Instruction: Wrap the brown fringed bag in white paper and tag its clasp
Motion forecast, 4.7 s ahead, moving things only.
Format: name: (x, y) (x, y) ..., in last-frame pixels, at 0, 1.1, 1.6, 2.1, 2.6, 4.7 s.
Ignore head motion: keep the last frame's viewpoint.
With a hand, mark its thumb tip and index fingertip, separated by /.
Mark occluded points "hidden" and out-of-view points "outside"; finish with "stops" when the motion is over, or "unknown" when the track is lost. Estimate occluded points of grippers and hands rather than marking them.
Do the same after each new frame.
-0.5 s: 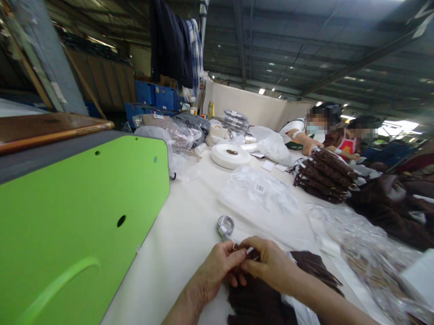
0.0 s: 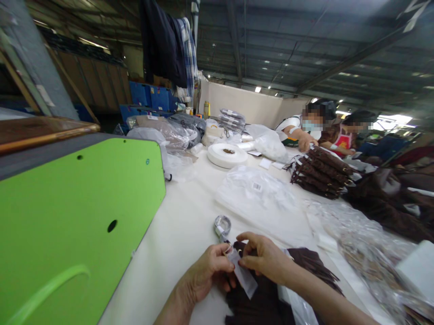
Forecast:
bunch of hang tags on a string: (243, 274) (248, 271) (247, 274) (245, 277) (213, 229) (246, 270)
left hand: (233, 267)/(240, 261) (230, 268)/(224, 259) (342, 253)/(359, 293) (237, 252)/(242, 264) (243, 260)/(235, 265) unknown
right hand: (243, 264)/(234, 245) (247, 282)/(241, 270) unknown

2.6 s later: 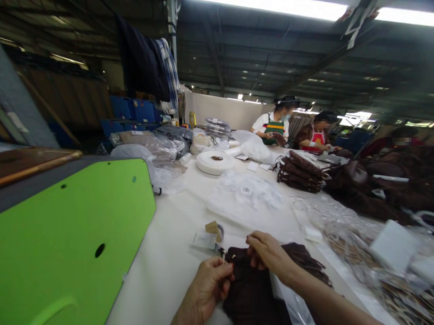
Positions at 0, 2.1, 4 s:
bunch of hang tags on a string: (207, 238) (242, 274) (219, 258)
right hand: (247, 238)/(244, 249) (236, 265)/(233, 267) (225, 288)/(220, 283)

